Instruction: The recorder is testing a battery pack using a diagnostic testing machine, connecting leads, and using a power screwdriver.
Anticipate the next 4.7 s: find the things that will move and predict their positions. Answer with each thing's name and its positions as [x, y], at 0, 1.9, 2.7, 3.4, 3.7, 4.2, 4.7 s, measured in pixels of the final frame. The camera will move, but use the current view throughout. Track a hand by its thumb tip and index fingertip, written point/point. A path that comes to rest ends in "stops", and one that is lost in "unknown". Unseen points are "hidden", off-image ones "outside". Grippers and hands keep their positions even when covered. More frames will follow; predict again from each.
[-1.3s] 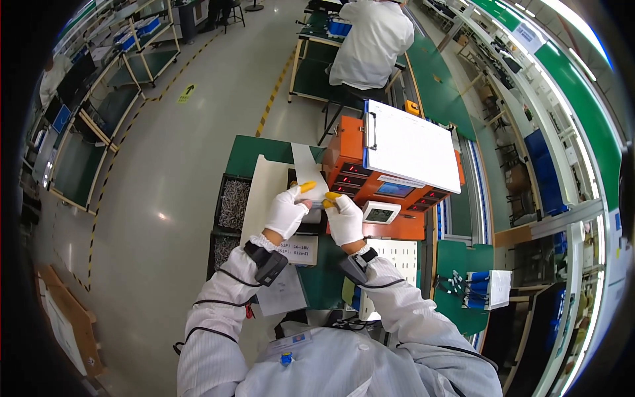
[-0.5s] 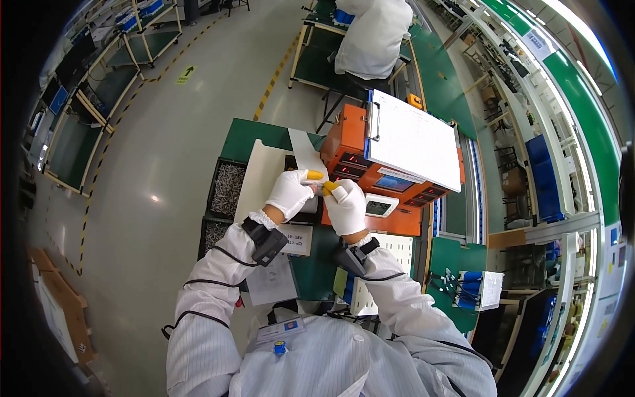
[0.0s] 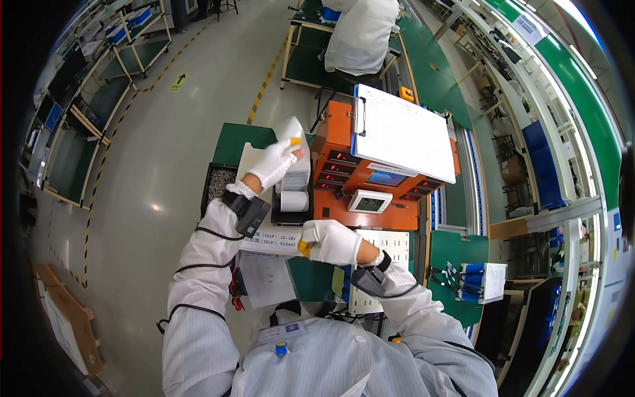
battery pack with blue cells and white holder: [386, 254] [386, 254] [386, 254] [386, 254] [379, 271] [378, 272] [376, 276]
small white sticker label: [294, 248] [409, 286] [400, 280] [402, 280] [403, 294] stops
white label backing strip: [293, 142] [295, 173] stops
left hand: [301, 153]/[296, 145] [366, 266]/[356, 263] [365, 265]/[355, 262] [367, 267]/[356, 260] [359, 271]/[345, 254] [345, 295]/[333, 302] [340, 287]/[338, 294]
right hand: [312, 250]/[307, 245] [384, 259]/[382, 253] [381, 256]/[379, 251] [381, 255]/[378, 251] [388, 251]/[391, 244] [369, 238]/[379, 213] [400, 237]/[401, 240]

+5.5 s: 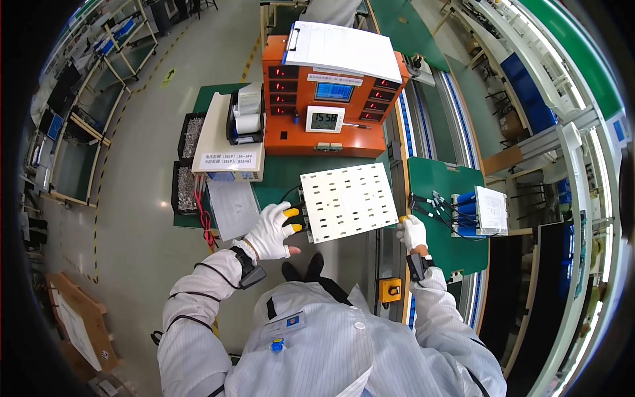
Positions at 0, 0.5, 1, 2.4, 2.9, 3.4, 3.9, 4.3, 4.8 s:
battery pack with blue cells and white holder: [348, 202] [348, 202] [348, 205] [347, 208] [347, 205] [357, 182] [351, 187] stops
left hand: [298, 249]/[297, 226] [293, 231]/[293, 225] [311, 247]/[299, 243] [289, 242]/[291, 236] [297, 244]/[298, 234] [304, 182]/[306, 174] [286, 180]/[293, 182] [219, 193]/[243, 201] [222, 254]/[226, 258]
right hand: [403, 218]/[399, 218] [372, 228]/[376, 216] [367, 225]/[370, 213] [383, 237]/[380, 223] [372, 228]/[375, 225] [384, 181]/[381, 187] [382, 181]/[378, 190] [406, 201]/[398, 206] [341, 253]/[339, 255]

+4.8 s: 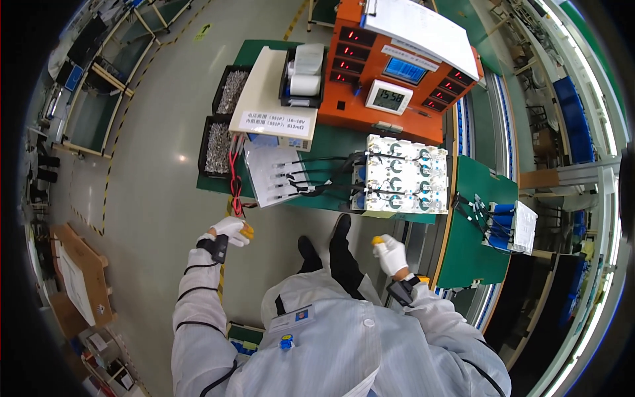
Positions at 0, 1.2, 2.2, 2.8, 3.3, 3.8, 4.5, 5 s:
red test lead with clip: [236, 189] [295, 197] [326, 202] [315, 210] [315, 220] stops
black test lead with clip: [244, 206] [284, 241] [275, 187] [269, 196] [281, 233] [282, 228] [282, 217] [286, 219]
left hand: [246, 223]/[249, 227] [306, 257]/[310, 252] [285, 198]/[281, 187] [279, 215]/[279, 209] [297, 243]/[294, 240] [295, 228]/[294, 225] [267, 193]/[269, 192] [270, 194]/[275, 197]
right hand: [377, 242]/[374, 243] [335, 261]/[333, 257] [396, 186]/[382, 179] [380, 182]/[372, 166] [307, 246]/[304, 237] [306, 236]/[306, 228] [309, 242]/[310, 232] [309, 242]/[313, 234]

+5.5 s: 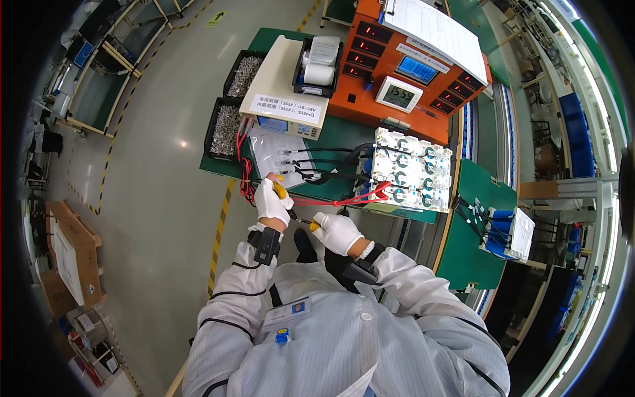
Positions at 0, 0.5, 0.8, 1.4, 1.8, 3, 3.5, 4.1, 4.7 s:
red test lead with clip: [319, 202] [319, 202] [319, 202] [319, 202] [319, 202] [319, 202] [329, 187] [319, 176] [326, 197]
black test lead with clip: [286, 205] [270, 202] [271, 207] [283, 211] [286, 212] [278, 170] [282, 195] [278, 203] [285, 212]
left hand: [270, 173]/[276, 180] [251, 171]/[259, 175] [282, 214]/[285, 213] [300, 217]/[302, 217] [302, 220]/[305, 219] [284, 180]/[278, 177] [291, 209]/[286, 203] [291, 218]/[281, 218] [301, 222]/[300, 217]
right hand: [314, 229]/[318, 224] [316, 230]/[321, 226] [321, 225]/[322, 221] [318, 227]/[320, 224] [319, 228]/[320, 225] [335, 228]/[337, 221] [374, 198]/[378, 175] [383, 166]/[388, 152] [333, 228]/[335, 221]

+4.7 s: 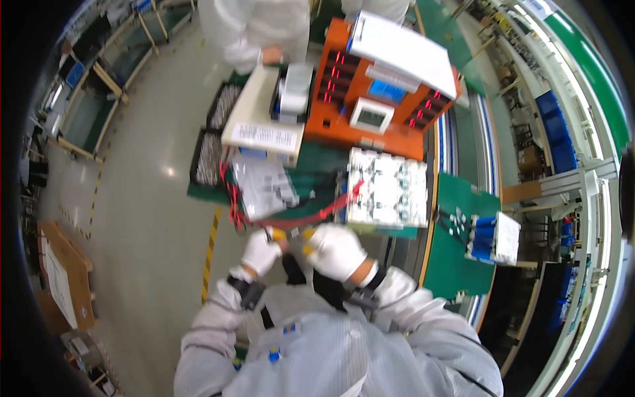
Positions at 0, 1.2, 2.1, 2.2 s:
left hand: [285, 244]/[283, 239] [272, 227]/[273, 227] [264, 213]/[271, 222] [264, 209]/[271, 219]
right hand: [314, 248]/[315, 241] [292, 243]/[290, 238] [293, 250]/[293, 250] [292, 250]/[292, 249]

